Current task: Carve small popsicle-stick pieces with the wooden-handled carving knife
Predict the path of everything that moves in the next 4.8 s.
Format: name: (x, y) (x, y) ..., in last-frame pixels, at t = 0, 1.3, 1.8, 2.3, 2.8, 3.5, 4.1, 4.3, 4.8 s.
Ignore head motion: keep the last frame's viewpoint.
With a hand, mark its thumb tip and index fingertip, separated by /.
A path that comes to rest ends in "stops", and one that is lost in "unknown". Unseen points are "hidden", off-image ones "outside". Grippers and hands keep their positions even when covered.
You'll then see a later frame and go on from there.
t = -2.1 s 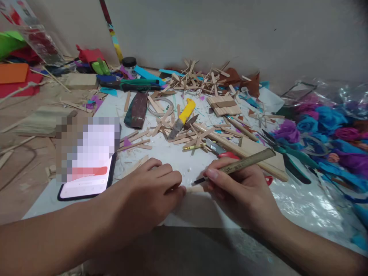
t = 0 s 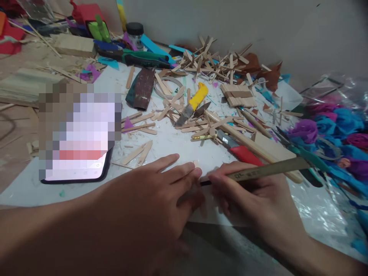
wooden-handled carving knife: (255, 172) (258, 175) (258, 177) (258, 173) (262, 185) (264, 187) (254, 175) (253, 171) (256, 176)
left hand: (194, 244)/(201, 195) (193, 225)/(200, 199) (196, 239)/(200, 199) (196, 234)/(200, 197) (193, 235)/(199, 195) (196, 232)/(202, 192) (196, 235)/(203, 197) (196, 236)/(202, 196) (195, 231)/(200, 196)
right hand: (208, 169)/(212, 183) (210, 169)/(213, 187) (201, 178)/(210, 188) (204, 176)/(215, 190) (210, 177)/(211, 194) (211, 176)/(212, 195) (204, 174)/(210, 186) (206, 174)/(214, 191) (205, 173)/(212, 191)

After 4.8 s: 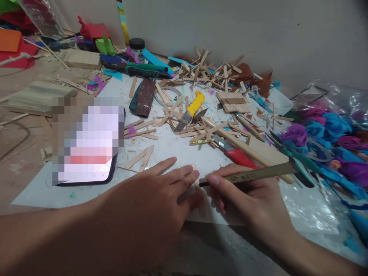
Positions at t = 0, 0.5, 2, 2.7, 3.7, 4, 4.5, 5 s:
wooden-handled carving knife: (247, 176) (248, 176) (254, 201) (252, 212) (263, 177) (270, 166) (241, 166) (251, 178)
small popsicle stick: (199, 189) (198, 186) (195, 178) (194, 178) (198, 187) (199, 190) (204, 189) (209, 203)
left hand: (194, 229)/(199, 196) (195, 231)/(201, 198) (184, 202)/(176, 209) (190, 197)/(182, 206) unknown
right hand: (202, 174)/(210, 191) (205, 174)/(209, 188) (209, 186)/(204, 191) (211, 187)/(206, 195) (221, 169)/(226, 183) (230, 155)/(230, 172) (216, 156)/(207, 158) (213, 183)/(219, 192)

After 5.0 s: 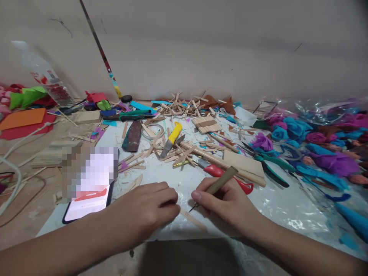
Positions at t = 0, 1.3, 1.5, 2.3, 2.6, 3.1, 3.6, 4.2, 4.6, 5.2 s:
wooden-handled carving knife: (214, 188) (207, 186) (207, 187) (205, 186) (206, 184) (204, 185) (206, 186) stops
left hand: (170, 209)/(177, 219) (172, 205)/(168, 220) (176, 208)/(171, 220) (180, 203)/(174, 213) (180, 205)/(175, 214) (177, 209)/(166, 224) (178, 210)/(174, 217) (175, 214)/(169, 222) stops
right hand: (184, 197)/(197, 207) (181, 204)/(194, 209) (181, 203)/(193, 209) (181, 205)/(192, 209) (185, 193)/(194, 203) (183, 199)/(192, 205) (185, 196)/(194, 205) (187, 195)/(194, 204) (190, 191)/(197, 200) (187, 193)/(195, 203)

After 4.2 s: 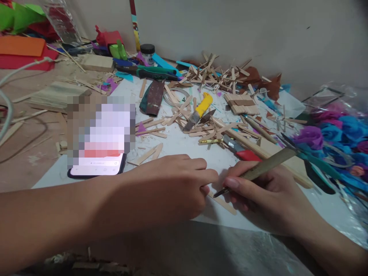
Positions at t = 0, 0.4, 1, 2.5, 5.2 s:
wooden-handled carving knife: (254, 172) (258, 172) (257, 174) (260, 176) (269, 168)
small popsicle stick: (220, 201) (221, 201) (222, 202) (220, 201) (221, 192)
left hand: (195, 194)/(187, 200) (200, 192)/(188, 200) (195, 192)/(187, 200) (197, 191)/(189, 198) (235, 266)/(227, 264)
right hand: (223, 179)/(226, 190) (228, 174)/(229, 186) (226, 177)/(228, 189) (226, 179)/(227, 191) (244, 165)/(235, 177)

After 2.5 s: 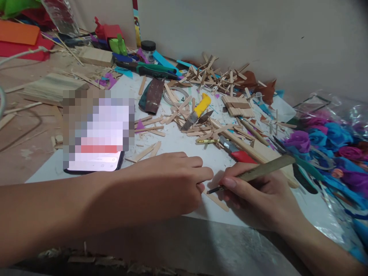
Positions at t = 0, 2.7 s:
wooden-handled carving knife: (251, 175) (260, 168)
small popsicle stick: (214, 198) (215, 190)
left hand: (192, 189)/(184, 196) (226, 255)/(218, 255)
right hand: (220, 177)/(221, 189) (238, 164)/(229, 176)

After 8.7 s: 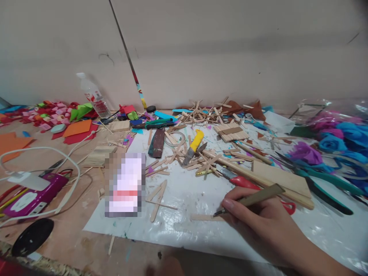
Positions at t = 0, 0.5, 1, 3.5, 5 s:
wooden-handled carving knife: (248, 201) (250, 201) (252, 201) (267, 200) (233, 179)
small popsicle stick: (208, 218) (208, 218) (208, 218) (207, 214) (202, 209)
right hand: (218, 199)/(223, 213) (217, 199)/(223, 212) (220, 200)/(224, 209) (232, 188)/(240, 199) (206, 173)/(215, 190)

